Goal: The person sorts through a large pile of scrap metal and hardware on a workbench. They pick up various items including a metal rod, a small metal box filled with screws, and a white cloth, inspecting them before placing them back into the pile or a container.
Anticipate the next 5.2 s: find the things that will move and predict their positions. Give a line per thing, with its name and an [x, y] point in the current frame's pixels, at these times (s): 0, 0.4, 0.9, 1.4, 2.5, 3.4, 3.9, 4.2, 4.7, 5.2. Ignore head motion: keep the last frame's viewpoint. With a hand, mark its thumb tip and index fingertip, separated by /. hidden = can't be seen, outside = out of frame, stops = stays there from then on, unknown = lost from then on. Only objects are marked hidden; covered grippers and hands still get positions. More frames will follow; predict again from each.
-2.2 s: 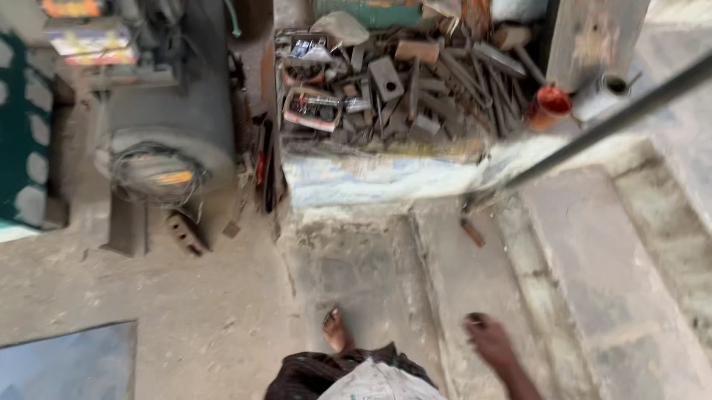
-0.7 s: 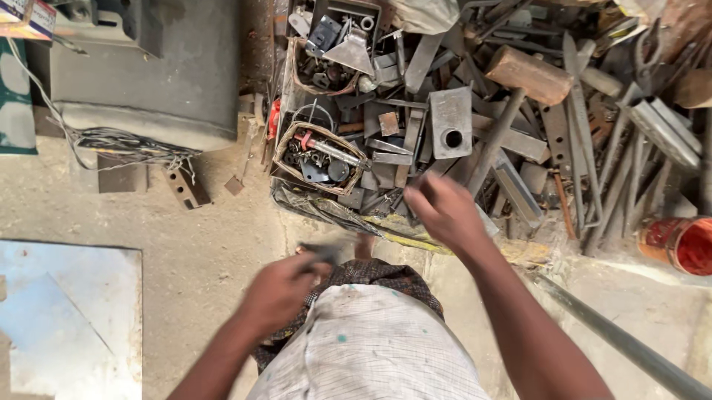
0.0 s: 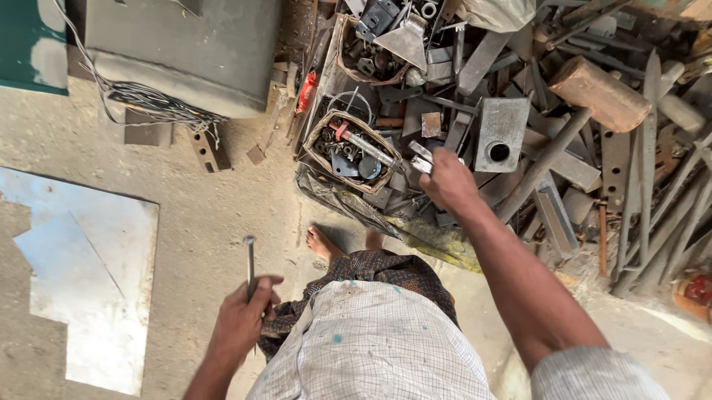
long metal rod with flat head: [250, 278] [264, 214] [230, 235] [213, 295] [228, 261] [216, 288] [232, 310] [232, 312] [240, 306] [244, 297]
short steel punches: [422, 158] [376, 207] [245, 239] [219, 312] [232, 267] [220, 289] [236, 321] [234, 326] [242, 323] [246, 313]
grey metal block with round hole: [502, 134] [502, 134] [502, 134] [502, 134] [502, 134] [502, 134] [502, 134] [502, 130] [532, 155] [598, 198]
left hand: [267, 283]/[280, 285] [274, 211]/[309, 203] [243, 248]/[260, 243] [231, 300]/[236, 296] [233, 254]/[240, 238] [236, 282]/[238, 284] [249, 322]/[247, 320] [247, 328]/[245, 326] [254, 326]/[249, 321] [258, 319]/[252, 314]
right hand: [424, 178]/[436, 164] [359, 228]/[369, 200] [334, 281]/[332, 250] [432, 171]/[443, 162] [432, 222]/[440, 212] [428, 226]/[433, 217] [440, 209]/[452, 199] [474, 161]/[534, 125] [524, 164]/[571, 146] [564, 218]/[622, 206]

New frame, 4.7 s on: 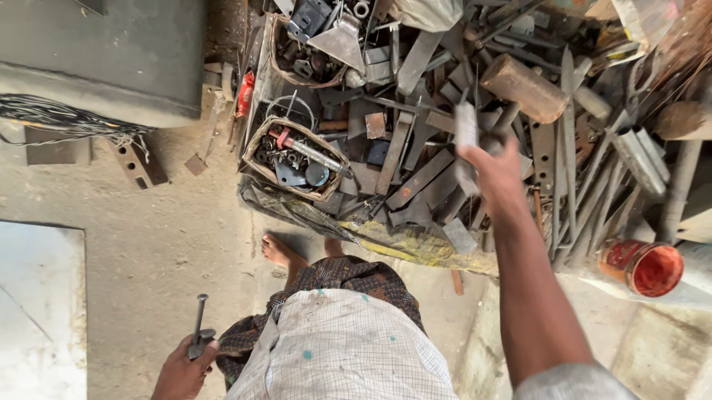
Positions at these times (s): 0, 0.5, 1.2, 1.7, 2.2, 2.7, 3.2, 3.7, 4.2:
long metal rod with flat head: [198, 326] [201, 316] [210, 329] [206, 354] [198, 347] [203, 323] [192, 312] [157, 295] [146, 333]
short steel punches: [201, 343] [204, 333] [210, 346] [205, 372] [200, 365] [203, 341] [187, 332] [151, 314] [138, 355]
grey metal block with round hole: [467, 148] [528, 181] [517, 196] stops
small cardboard box of hardware: [296, 159] [296, 159] [296, 159] [298, 163] [323, 174] [369, 209] [351, 189] [348, 189] [345, 194]
left hand: [215, 344]/[210, 339] [219, 336]/[212, 332] [223, 348]/[218, 342] [218, 370]/[212, 365] [212, 363]/[206, 357] [213, 342]/[209, 333] [197, 336]/[191, 329] [160, 316]/[156, 312] [151, 355]/[147, 347]
right hand: [462, 155]/[502, 134] [503, 201]/[551, 185] [357, 193]/[380, 163] [330, 182]/[332, 155] [357, 194]/[356, 166] [396, 243]/[404, 213] [358, 225]/[373, 209] [362, 222]/[392, 204] [328, 75]/[314, 35]

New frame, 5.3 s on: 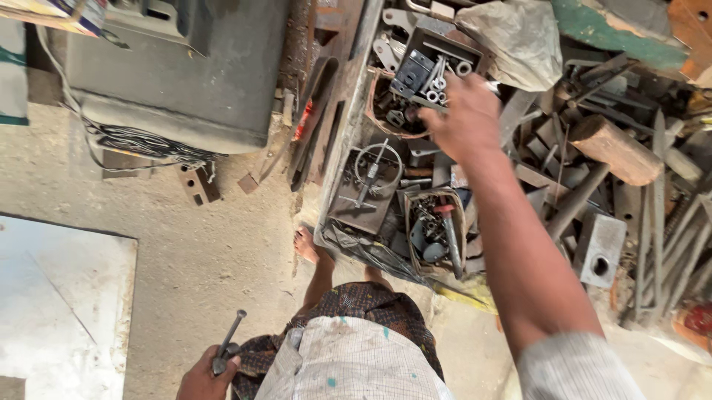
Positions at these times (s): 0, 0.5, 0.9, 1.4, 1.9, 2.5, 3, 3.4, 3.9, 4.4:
long metal rod with flat head: [228, 337] [223, 359] [230, 337] [230, 350] [236, 364] [240, 349] [239, 355] [241, 361] [218, 333] [253, 276]
short steel punches: [225, 357] [219, 380] [226, 358] [224, 372] [231, 386] [234, 369] [234, 377] [236, 382] [222, 339] [258, 289]
dark blue metal plate: [413, 73] [438, 85] [480, 187] [424, 239] stops
silver eye bolts: [437, 82] [437, 82] [437, 82] [437, 82] [420, 75] [448, 233] [420, 246] stops
slim steel pin: hidden hidden [426, 75] [426, 75] [426, 75] [426, 75] [426, 75] [428, 66] [406, 139] [275, 296]
left hand: [235, 361]/[228, 350] [238, 369]/[231, 360] [238, 361]/[231, 351] [238, 368]/[232, 359] [245, 381]/[237, 371] [243, 373]/[234, 362] [247, 376]/[238, 367] [250, 381]/[242, 373] [238, 338]/[240, 335] [267, 280]/[278, 274]
right hand: [426, 116]/[453, 77] [424, 111]/[458, 69] [459, 206]/[492, 177] [452, 135]/[466, 124] [438, 81]/[449, 81] [459, 233]/[451, 230] [440, 165]/[455, 166] [425, 75]/[438, 89] [394, 149]/[405, 149] [285, 290]/[307, 282]

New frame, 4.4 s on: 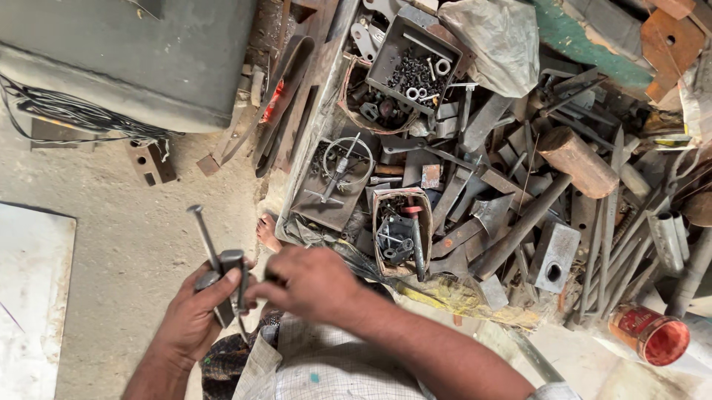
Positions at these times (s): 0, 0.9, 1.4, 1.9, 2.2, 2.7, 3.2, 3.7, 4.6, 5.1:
long metal rod with flat head: [217, 267] [186, 304] [191, 304] [194, 303] [193, 303] [192, 301] [208, 266] [214, 383] [267, 375] [267, 372]
short steel punches: [222, 280] [192, 309] [197, 309] [200, 307] [199, 307] [199, 304] [223, 274] [226, 390] [277, 379] [277, 375]
square metal box of screws: [414, 63] [414, 63] [414, 63] [414, 63] [412, 60] [421, 60] [328, 250] [330, 330] [380, 328] [376, 322]
slim steel pin: [243, 289] [212, 321] [216, 325] [218, 322] [217, 322] [218, 321] hidden hidden hidden hidden
small steel nuts: [417, 93] [417, 93] [420, 92] hidden hidden hidden hidden hidden outside outside
left hand: [233, 271]/[245, 264] [210, 307]/[215, 301] [216, 308]/[220, 302] [218, 305]/[222, 300] [218, 305]/[222, 300] [220, 305]/[219, 297] [246, 294]/[234, 261] outside/[248, 346] outside/[298, 339] outside/[289, 336]
right hand: [254, 283]/[279, 274] [433, 79]/[435, 61] [409, 91]/[436, 90] [444, 70]/[443, 73] [453, 67]/[454, 76] [446, 77]/[453, 100] [366, 263]/[387, 266] outside/[376, 374] outside outside

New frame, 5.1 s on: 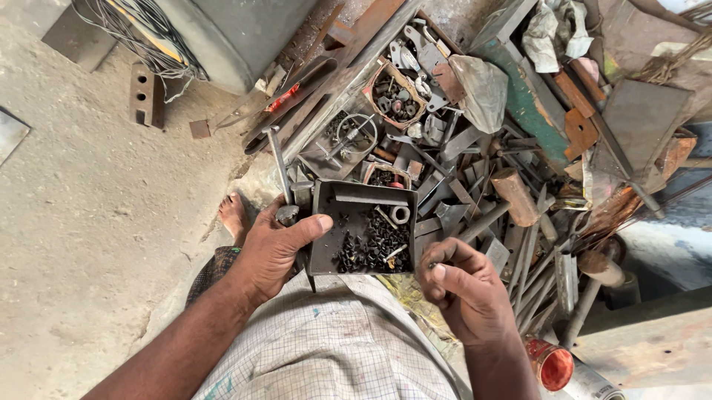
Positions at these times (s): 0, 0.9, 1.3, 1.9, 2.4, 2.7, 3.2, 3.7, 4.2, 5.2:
long metal rod with flat head: [288, 200] [291, 191] [209, 165] [201, 177] [242, 181] [230, 179] [222, 180] [245, 178] [251, 179] [238, 180]
short steel punches: [294, 207] [295, 198] [220, 175] [209, 186] [249, 192] [236, 189] [228, 190] [251, 187] [256, 187] [240, 190]
square metal box of screws: [363, 229] [361, 222] [292, 196] [281, 205] [310, 217] [304, 213] [296, 212] [311, 212] [317, 213] [304, 216]
large steel ring nut: [400, 214] [402, 220] [411, 220] [368, 201] [368, 201] [368, 201] [368, 201] [368, 201] hidden hidden
small silver bolt: [385, 217] [385, 217] [385, 217] [385, 217] [332, 198] [386, 214] hidden hidden hidden hidden
thin silver screw: [395, 253] [395, 253] [395, 253] [395, 253] [395, 253] [395, 253] [395, 253] [339, 224] [368, 181] hidden
left hand: [321, 221]/[302, 198] [319, 210]/[303, 194] [257, 189]/[240, 167] [239, 197]/[228, 177] [276, 206]/[257, 184] [265, 200]/[251, 180] [257, 198]/[248, 176] [278, 200]/[269, 184] [282, 199]/[275, 184] [262, 200]/[263, 185]
right hand: [439, 270]/[435, 265] [414, 237]/[413, 235] [408, 226]/[407, 226] [372, 214]/[378, 214] [335, 213]/[343, 210] [389, 217]/[391, 218] [379, 210]/[385, 208] [344, 239]/[343, 237] [370, 221]/[365, 216] [384, 210]/[389, 208]

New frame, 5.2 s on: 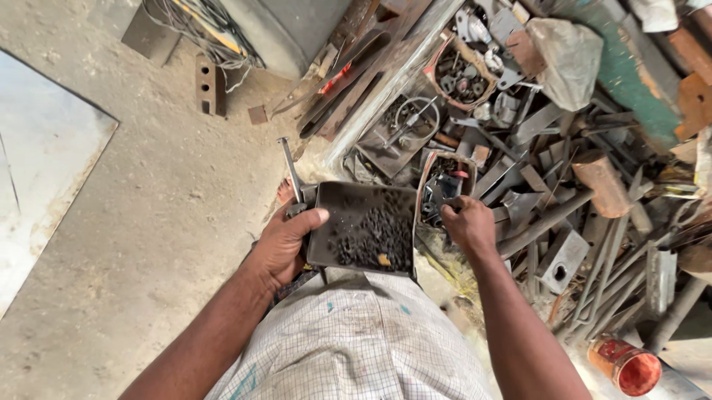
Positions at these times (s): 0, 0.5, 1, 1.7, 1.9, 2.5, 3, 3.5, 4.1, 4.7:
long metal rod with flat head: [298, 197] [297, 197] [297, 196] [301, 201] [302, 201] [304, 200] [305, 193] [396, 202] [421, 219] [395, 220]
short steel punches: [300, 207] [301, 206] [302, 206] [306, 210] [307, 211] [308, 205] [320, 200] [380, 222] [419, 212] [387, 215]
square metal box of screws: [364, 228] [365, 227] [366, 228] [369, 232] [370, 232] [381, 230] [389, 217] [391, 218] [391, 231] [360, 245]
small steel nuts: hidden hidden hidden [416, 236] [391, 237] [391, 237] [391, 237] hidden hidden hidden
left hand: [323, 217]/[321, 198] [324, 218]/[317, 196] [325, 217]/[318, 195] [330, 223]/[324, 200] [331, 224]/[325, 199] [325, 211]/[319, 199] [311, 182]/[331, 191] [382, 240]/[376, 208] [423, 248]/[401, 202] [409, 271]/[360, 205]
right hand: [445, 209]/[450, 206] [434, 213]/[445, 210] [442, 212]/[450, 203] [424, 248]/[407, 237] [438, 239]/[420, 215] [426, 220]/[408, 207] [428, 204]/[414, 194] [422, 201]/[400, 201] [428, 215]/[405, 201] [398, 211]/[375, 216]

